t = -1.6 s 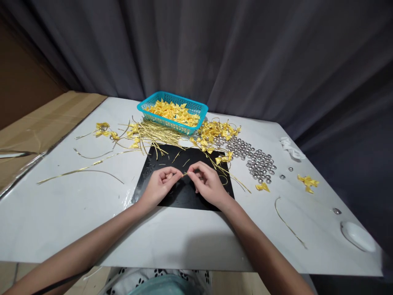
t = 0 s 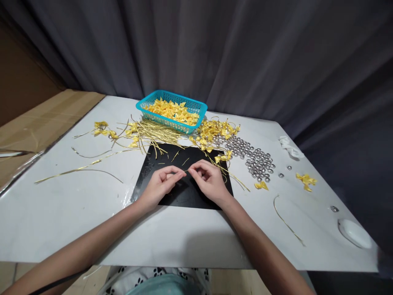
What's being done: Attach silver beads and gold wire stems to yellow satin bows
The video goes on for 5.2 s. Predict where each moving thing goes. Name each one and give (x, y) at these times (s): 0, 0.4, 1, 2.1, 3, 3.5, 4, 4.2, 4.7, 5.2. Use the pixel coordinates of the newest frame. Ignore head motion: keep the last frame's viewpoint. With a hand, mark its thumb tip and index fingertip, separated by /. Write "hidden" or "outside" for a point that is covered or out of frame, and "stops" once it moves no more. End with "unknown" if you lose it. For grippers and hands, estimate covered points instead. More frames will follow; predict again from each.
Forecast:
right hand: (190, 169)/(189, 173) (189, 175)/(185, 175) (193, 169)/(189, 171) (183, 172)/(183, 173) (181, 174)/(183, 176) (182, 173)/(183, 175) (181, 173)/(183, 175) (181, 173)/(183, 176) (184, 170)/(186, 173) (187, 169)/(188, 171)

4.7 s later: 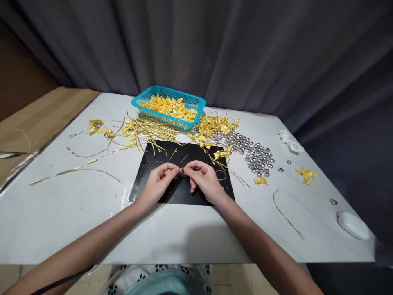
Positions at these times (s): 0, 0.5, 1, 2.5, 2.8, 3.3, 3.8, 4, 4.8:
left hand: (181, 167)/(180, 173) (183, 172)/(182, 177) (185, 174)/(187, 165) (183, 170)/(182, 170) (184, 170)/(181, 174) (183, 170)/(179, 174) (179, 170)/(177, 169) (178, 172)/(177, 172) (179, 173)/(181, 172)

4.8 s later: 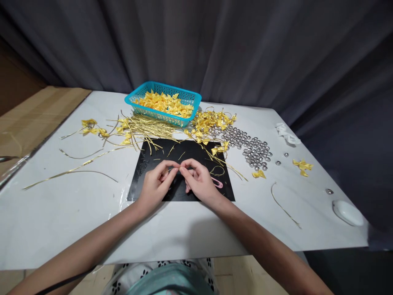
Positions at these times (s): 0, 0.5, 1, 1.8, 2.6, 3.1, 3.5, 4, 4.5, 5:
right hand: (179, 168)/(180, 169) (179, 168)/(180, 169) (181, 168)/(181, 168) (185, 173)/(180, 171) (183, 170)/(179, 169) (186, 166)/(183, 167) stops

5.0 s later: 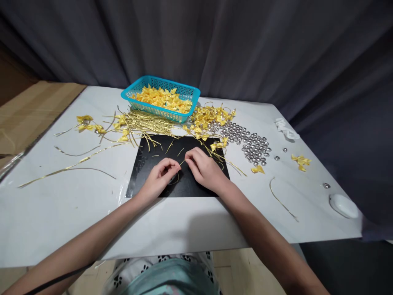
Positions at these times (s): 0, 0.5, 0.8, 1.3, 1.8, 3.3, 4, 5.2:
thin gold wire: (181, 165) (177, 161) (177, 160) (176, 157) (178, 159) (183, 168) (179, 163) (173, 172)
pink thread snips: hidden (204, 171) (206, 156) (189, 165) (187, 169) (200, 162) stops
left hand: (182, 166)/(180, 170) (179, 161)/(174, 166) (178, 160)/(174, 166) (178, 157)/(174, 165) (179, 159)/(176, 166) (183, 170)/(181, 176) (175, 164)/(176, 174) (168, 159)/(171, 143)
right hand: (187, 160)/(185, 162) (205, 174)/(205, 172) (208, 154)/(206, 164) (188, 159)/(192, 175) (184, 162)/(189, 179) (184, 169)/(183, 171) (230, 140)/(229, 145) (173, 125)/(175, 132)

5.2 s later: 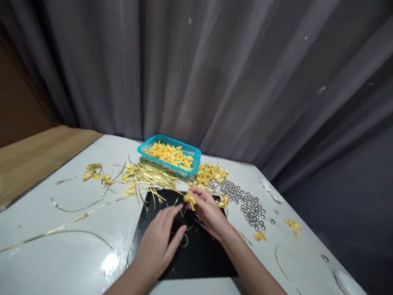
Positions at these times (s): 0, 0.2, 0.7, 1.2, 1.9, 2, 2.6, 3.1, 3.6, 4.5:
yellow satin bow: (190, 200) (188, 227) (187, 222) (185, 225) (185, 236) (184, 235) (188, 219) (187, 238) (185, 238) (184, 237)
left hand: (181, 226)/(184, 206) (185, 228)/(189, 218) (181, 218)/(180, 214) (187, 227)/(186, 217) (183, 232)/(184, 236) (182, 230)/(183, 234) (188, 227)/(188, 224) (187, 237)/(186, 235) (184, 231)/(183, 235) (180, 232)/(177, 238)
right hand: (189, 190)/(187, 194) (185, 221)/(183, 222) (191, 218)/(190, 218) (194, 224)/(188, 218) (188, 231)/(187, 235) (188, 231)/(188, 233) (185, 235)/(185, 233) (190, 232)/(184, 230) (188, 238)/(187, 237) (190, 230)/(190, 237)

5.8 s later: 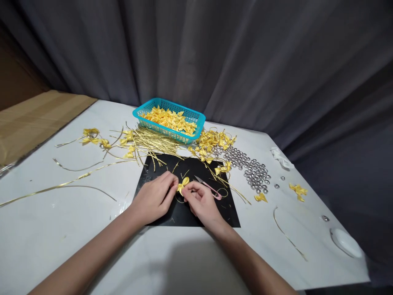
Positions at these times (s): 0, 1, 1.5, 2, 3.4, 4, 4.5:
thin gold wire: (181, 199) (181, 199) (181, 199) (156, 195) (171, 200) (175, 180) (193, 181)
yellow satin bow: (182, 186) (179, 180) (150, 158) (153, 166) (170, 183) (157, 170) (157, 171)
left hand: (177, 185)/(175, 191) (180, 179)/(178, 182) (150, 154)/(149, 155) (152, 164)/(152, 161) (172, 190)/(178, 186) (163, 175)/(164, 177) (163, 175)/(162, 177)
right hand: (179, 187)/(183, 193) (183, 190)/(181, 194) (164, 184)/(156, 179) (160, 192)/(161, 192) (179, 179)/(178, 184) (193, 178)/(191, 170) unknown

